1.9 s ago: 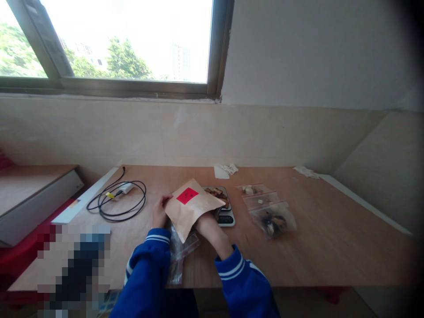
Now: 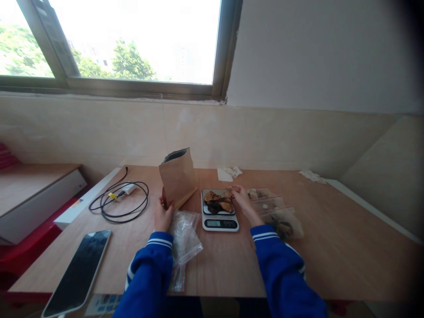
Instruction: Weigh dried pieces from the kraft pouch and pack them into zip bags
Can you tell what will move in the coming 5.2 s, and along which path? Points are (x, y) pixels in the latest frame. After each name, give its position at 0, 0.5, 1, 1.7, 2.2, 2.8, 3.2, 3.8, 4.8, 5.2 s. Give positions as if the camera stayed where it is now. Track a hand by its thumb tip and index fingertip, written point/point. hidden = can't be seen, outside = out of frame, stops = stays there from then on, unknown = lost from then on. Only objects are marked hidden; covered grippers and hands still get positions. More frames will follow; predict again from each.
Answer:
empty clear zip bag: (187, 236) (187, 236) (187, 236) (184, 233) (189, 232) (195, 232) (188, 228) (205, 230) (189, 209) (188, 209)
broad orange-brown dried peel: (227, 206) (227, 206) (227, 206) (227, 206) (227, 206) (227, 206) (227, 206) (227, 206) (227, 207) (246, 208)
left hand: (174, 202)/(168, 196) (173, 202)/(168, 197) (163, 207)/(160, 204) (189, 244)/(188, 231) (195, 237)/(199, 220) (198, 240)/(202, 224) (175, 236)/(176, 213) (203, 246)/(197, 223) (185, 212)/(179, 205) (184, 215)/(177, 208)
right hand: (232, 189)/(231, 186) (230, 193)/(228, 192) (246, 212)/(238, 209) (247, 212)/(240, 209) (230, 222)/(225, 218) (227, 230)/(216, 219) (192, 254)/(188, 251) (206, 234)/(203, 233) (228, 209)/(227, 207) (245, 208)/(245, 207)

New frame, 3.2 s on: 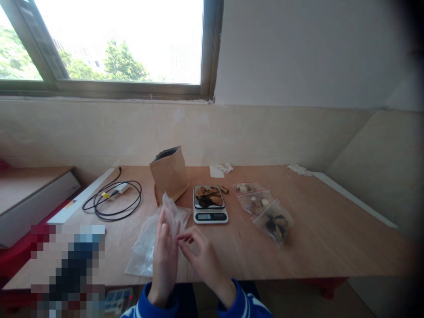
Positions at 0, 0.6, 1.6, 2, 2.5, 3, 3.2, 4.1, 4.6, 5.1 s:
empty clear zip bag: (174, 219) (189, 220) (176, 204) (176, 205) (175, 206) (175, 206) (174, 206) (175, 206) (181, 207) (182, 208)
narrow curled dried peel: (224, 189) (224, 189) (224, 189) (224, 189) (223, 190) (218, 195) (215, 201) stops
broad orange-brown dried peel: (217, 201) (217, 201) (217, 202) (235, 202) hidden hidden hidden hidden hidden hidden
left hand: (164, 228)/(164, 208) (190, 237)/(185, 215) (174, 207)/(169, 200) (173, 210)/(166, 204) (173, 209)/(165, 204) (171, 207)/(164, 203) (171, 207)/(163, 203) (171, 207)/(164, 203) (175, 208)/(170, 201) (176, 207)/(173, 200)
right hand: (179, 244)/(175, 242) (192, 225)/(190, 225) (217, 204)/(217, 202) (234, 202)/(234, 201) (224, 190)/(221, 190) (221, 195)/(222, 193) (216, 201)/(215, 201) (235, 209)/(230, 208) stops

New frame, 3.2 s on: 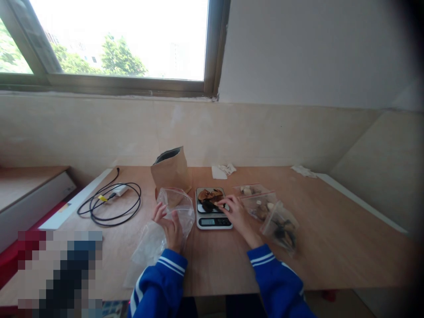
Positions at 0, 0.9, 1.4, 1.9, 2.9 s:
empty clear zip bag: (177, 211) (179, 211) (185, 211) (186, 213) (184, 217)
left hand: (174, 212)/(165, 207) (174, 212)/(166, 207) (178, 213)/(172, 206) stops
right hand: (221, 205)/(219, 205) (241, 214)/(235, 212) stops

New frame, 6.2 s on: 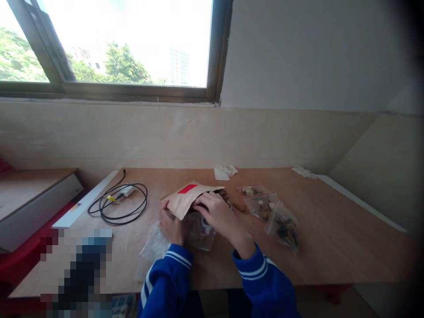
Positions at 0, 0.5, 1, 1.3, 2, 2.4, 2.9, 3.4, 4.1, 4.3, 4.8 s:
kraft paper pouch with red label: (189, 198) (184, 183) stops
empty clear zip bag: (199, 233) (199, 233) (199, 233) (199, 233) (199, 233) (207, 237) (208, 241) (208, 240) (211, 245) (210, 247) (209, 249)
small dried peel strip: hidden (227, 198) (235, 207) (236, 210) (236, 210) (236, 210) hidden hidden hidden hidden hidden
left hand: (176, 209)/(168, 201) (173, 206)/(169, 202) (173, 206)/(169, 202) (173, 206)/(169, 202) (177, 210)/(165, 208) (212, 232)/(214, 227) (217, 237)/(209, 248) (204, 223)/(205, 233) (210, 225)/(209, 226) (208, 228)/(203, 239) (206, 225)/(203, 238)
right hand: (196, 206)/(193, 207) (233, 196)/(228, 198) (238, 205)/(235, 209) (239, 203)/(237, 198) (242, 215)/(235, 207) (241, 218)/(234, 211) (243, 218)/(237, 213) (238, 216)/(232, 206) (220, 205)/(214, 200) (212, 195)/(208, 196) (206, 202)/(204, 200)

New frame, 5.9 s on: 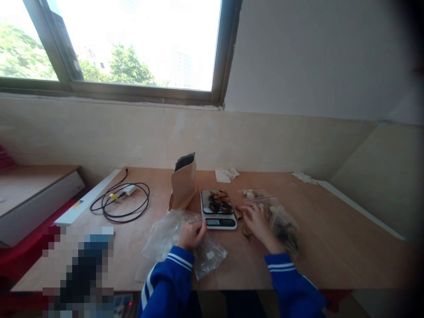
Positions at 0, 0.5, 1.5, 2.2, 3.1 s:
empty clear zip bag: (208, 253) (209, 253) (209, 253) (204, 244) (201, 235)
left hand: (205, 223)/(202, 237) (205, 223)/(203, 237) (205, 223)/(203, 237) (199, 228)/(198, 241) (178, 213)/(179, 209)
right hand: (246, 215)/(241, 211) (244, 209)/(239, 203) (218, 216)/(209, 209) (210, 240)/(209, 231) (208, 233)/(204, 235)

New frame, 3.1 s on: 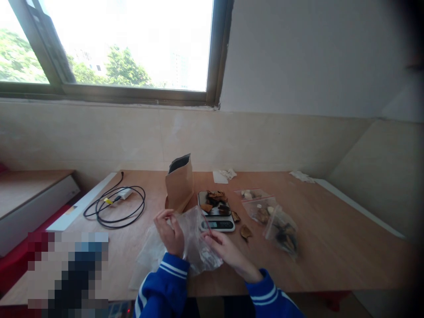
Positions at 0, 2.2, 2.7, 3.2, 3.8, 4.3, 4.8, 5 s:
kraft paper pouch with red label: (179, 184) (197, 211) (193, 204) (188, 191) (185, 188) stops
empty clear zip bag: (197, 238) (183, 240) stops
pale dried piece: hidden hidden (202, 215) (233, 208) (229, 205) (223, 208) (227, 206) (222, 209)
left hand: (173, 216)/(175, 212) (176, 213)/(176, 204) stops

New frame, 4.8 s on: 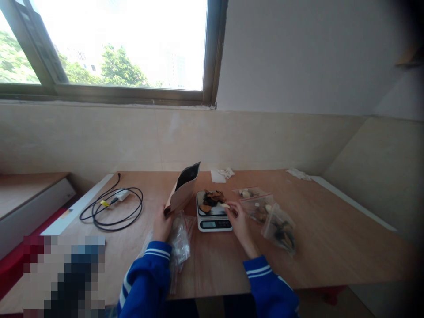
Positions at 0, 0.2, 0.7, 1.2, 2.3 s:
kraft paper pouch with red label: (184, 188) (184, 189) (184, 188) (183, 187) (167, 181)
left hand: (174, 211)/(172, 204) (173, 211)/(171, 204) (174, 211)/(171, 204) (172, 211)/(170, 203) (165, 206)/(154, 199)
right hand: (226, 208)/(227, 204) (222, 209)/(221, 207) (230, 207)/(224, 205) (237, 224)/(232, 216) (237, 227)/(232, 216)

